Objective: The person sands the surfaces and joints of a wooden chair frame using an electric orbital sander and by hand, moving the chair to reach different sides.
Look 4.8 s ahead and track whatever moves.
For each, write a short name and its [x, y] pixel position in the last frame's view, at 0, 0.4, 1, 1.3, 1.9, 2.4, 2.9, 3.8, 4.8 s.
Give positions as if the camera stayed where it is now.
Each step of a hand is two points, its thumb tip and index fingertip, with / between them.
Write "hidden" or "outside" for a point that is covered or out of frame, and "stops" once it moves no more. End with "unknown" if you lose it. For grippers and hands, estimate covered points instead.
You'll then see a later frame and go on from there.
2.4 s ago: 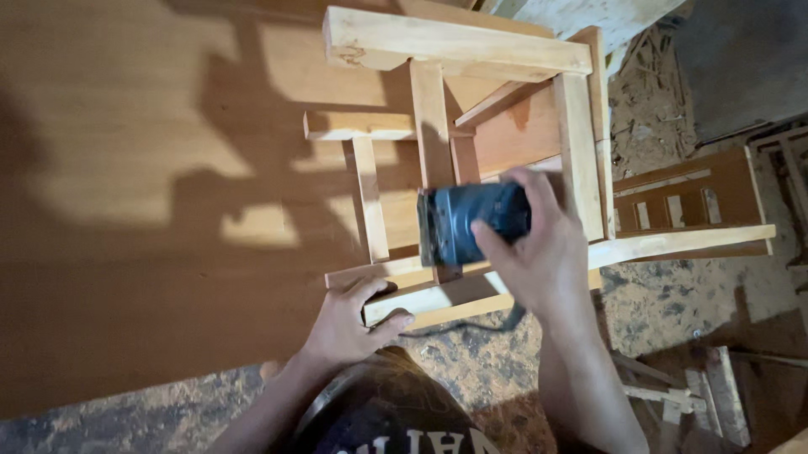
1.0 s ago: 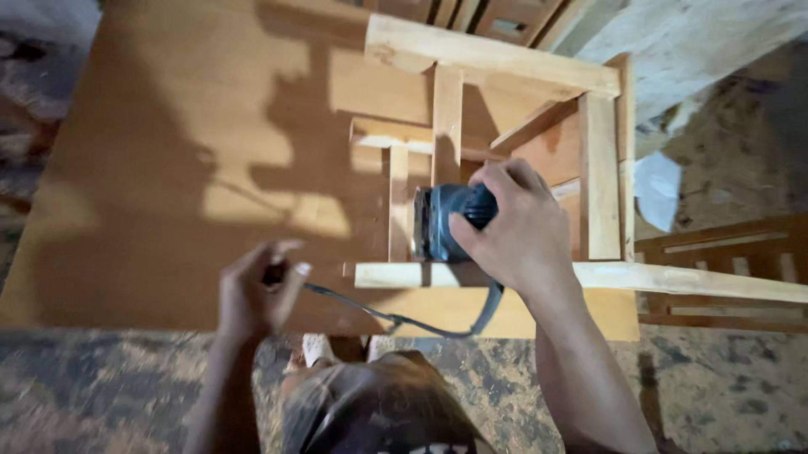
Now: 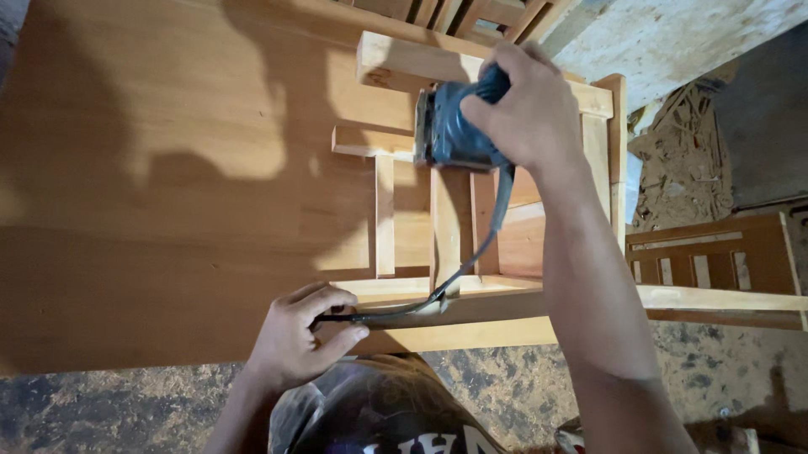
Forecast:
blue electric orbital sander: [457, 126] [459, 235] [442, 118] [447, 137] [612, 382] [539, 403] [568, 219] [440, 151] [339, 149]
left hand: [359, 331]/[352, 305] [368, 346]/[358, 309] [338, 337]/[331, 321] [349, 350]/[346, 333] [379, 403]/[384, 385] [368, 389]/[368, 383] [340, 339]/[339, 362] [381, 348]/[384, 347] [387, 264]/[377, 239]
right hand: [471, 107]/[489, 82] [474, 234]/[487, 203] [451, 96]/[471, 66] [449, 134]/[474, 68] [625, 418]/[675, 363] [546, 421]/[582, 383] [588, 227]/[615, 193] [436, 116]/[435, 106] [344, 145]/[343, 122]

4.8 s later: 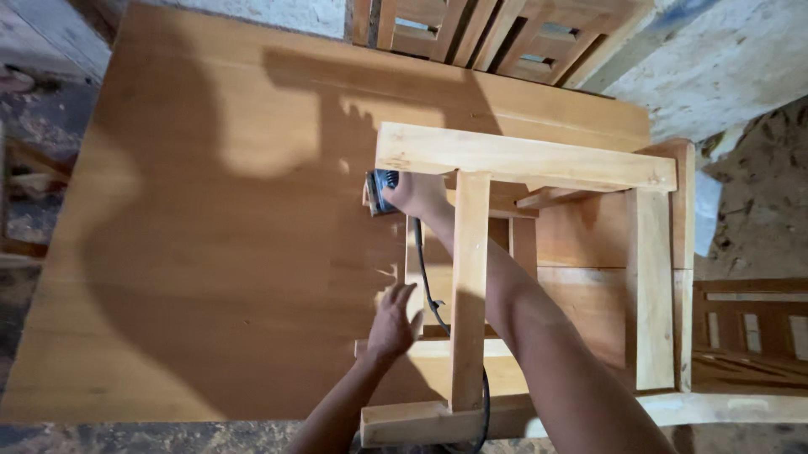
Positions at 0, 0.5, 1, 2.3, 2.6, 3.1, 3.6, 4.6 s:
blue electric orbital sander: [383, 192] [447, 196] [434, 201] hidden [487, 214] [483, 211] [464, 208] [420, 200]
left hand: [422, 314]/[414, 285] [402, 264]/[394, 243] [414, 172]/[420, 133] [412, 179]/[416, 143] stops
right hand: [389, 188]/[390, 163] [458, 187]/[465, 168] [451, 169]/[446, 163] [441, 191]/[446, 179] [492, 214]/[499, 180] [483, 207]/[494, 180] [392, 221]/[394, 201] [408, 200]/[415, 180]

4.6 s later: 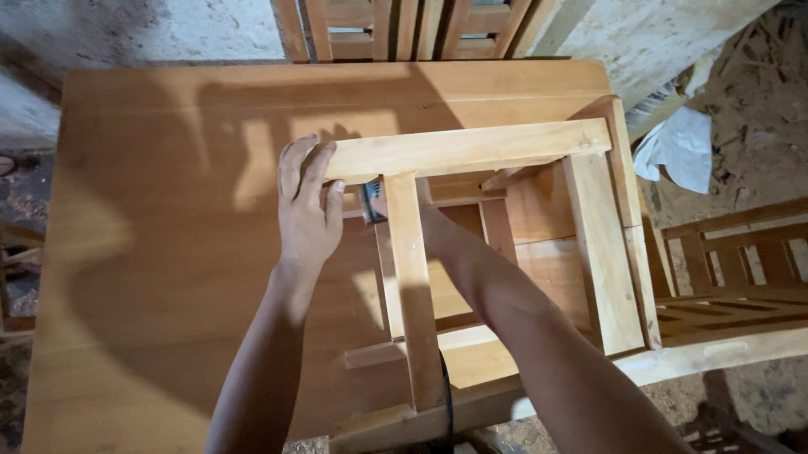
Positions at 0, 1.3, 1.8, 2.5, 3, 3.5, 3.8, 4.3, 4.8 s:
blue electric orbital sander: [372, 199] [363, 204] [361, 204] [452, 193] [442, 195] [366, 196] [382, 195] [404, 193] [446, 181]
left hand: [336, 183]/[331, 149] [341, 187]/[333, 151] [343, 187]/[340, 151] [336, 184]/[334, 153] [348, 183]/[338, 152] [345, 184]/[338, 149] [347, 181]/[339, 150] [334, 179]/[329, 146] [344, 169]/[341, 131]
right hand: [358, 202]/[363, 180] [356, 200]/[357, 188] [357, 218]/[364, 200] [450, 187]/[464, 151] [445, 191]/[445, 161] [342, 190]/[332, 164] [326, 208]/[323, 186] [406, 182]/[413, 161] [448, 189]/[458, 160]

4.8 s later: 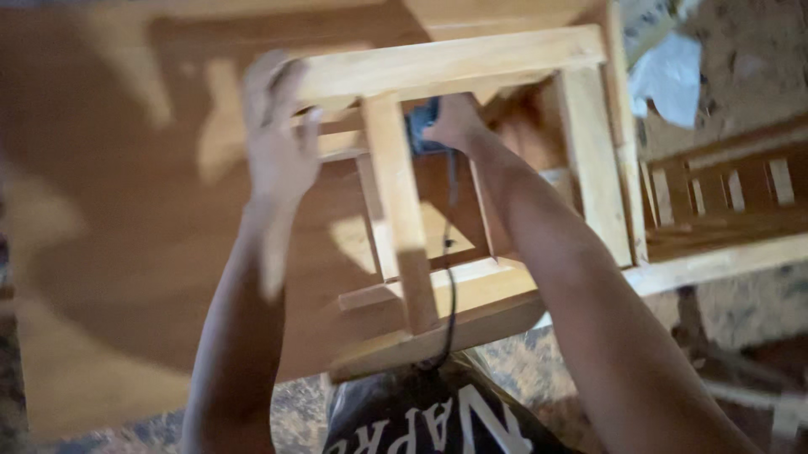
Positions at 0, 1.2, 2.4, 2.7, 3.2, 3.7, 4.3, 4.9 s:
blue electric orbital sander: [425, 127] [687, 210] [276, 409] [265, 365] [237, 304] [221, 301] [202, 327] hidden
left hand: [313, 114]/[304, 69] [292, 237]/[275, 196] [324, 453]/[323, 421] [307, 409]/[284, 381] [257, 327]/[248, 323] [238, 318]/[234, 324] [241, 343]/[243, 352] [373, 389]/[361, 392]
right hand: [428, 136]/[437, 104] [708, 277]/outside outside outside/[328, 412] [372, 414]/[374, 368] [380, 409]/[386, 367] [381, 442]/[386, 402] outside/[483, 422]

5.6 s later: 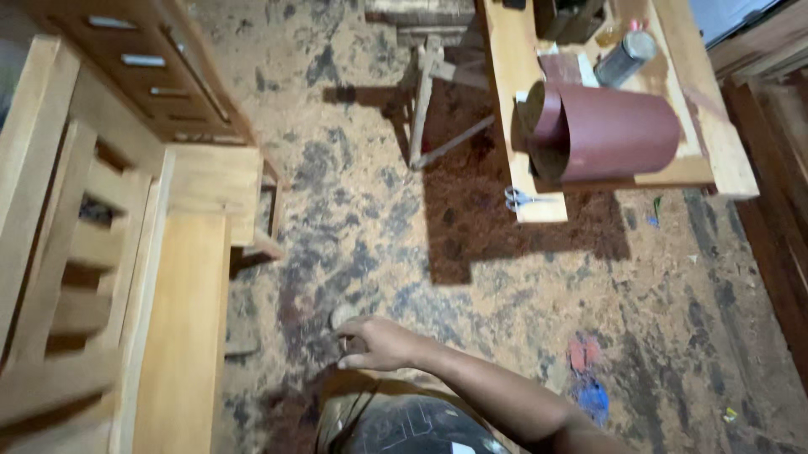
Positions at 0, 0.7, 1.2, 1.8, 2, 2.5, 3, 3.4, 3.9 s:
small folded piece of reddish sandpaper: hidden outside outside [364, 53] [321, 94] [166, 204] outside outside outside
left hand: [303, 397]/[304, 401] [319, 107]/[351, 107] [370, 108]/[370, 111] [358, 195]/[348, 194] [340, 175]/[316, 175] [269, 232]/[256, 232] [147, 357]/[89, 394] [92, 370]/[53, 383] [68, 379]/[42, 386]
right hand: [343, 364]/[336, 333] [394, 140]/[396, 133] [485, 44]/[501, 20] [431, 131]/[427, 121] [374, 142]/[366, 138] [275, 218]/[266, 227] [137, 320]/[114, 315] [127, 332]/[109, 326] [149, 333]/[133, 318]

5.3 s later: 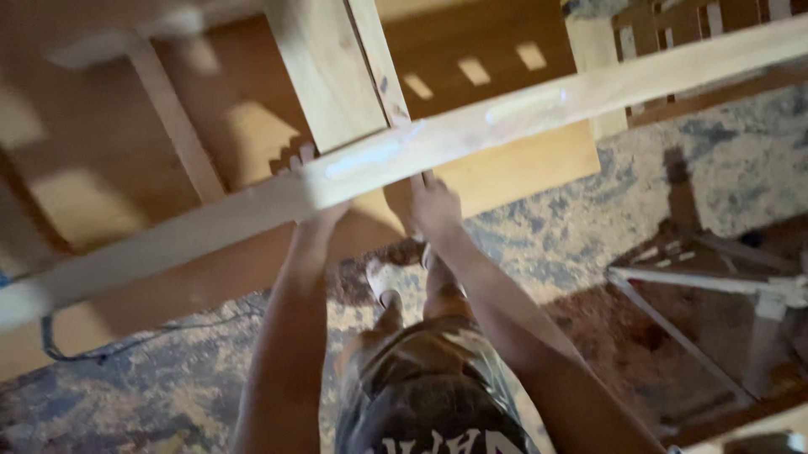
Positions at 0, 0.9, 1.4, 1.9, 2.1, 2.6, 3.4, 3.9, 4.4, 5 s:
small folded piece of reddish sandpaper: [422, 180] [410, 177] [412, 173] [414, 168] [403, 175] [411, 156] [412, 174] [413, 176] [414, 178] [494, 171]
left hand: [353, 174]/[333, 150] [354, 159]/[326, 139] [352, 157]/[321, 145] [351, 152]/[333, 138] [353, 153]/[329, 137] [352, 156]/[326, 142] [353, 153]/[326, 132] [353, 157]/[325, 139] [352, 161]/[325, 141] [363, 174]/[321, 143]
right hand: [416, 199]/[419, 161] [404, 195]/[403, 172] [403, 191]/[404, 157] [409, 185]/[408, 155] [411, 200]/[402, 157] [402, 185]/[398, 162] [415, 211]/[412, 157] [411, 176]/[410, 161] [416, 207]/[413, 155] [501, 206]/[501, 169]

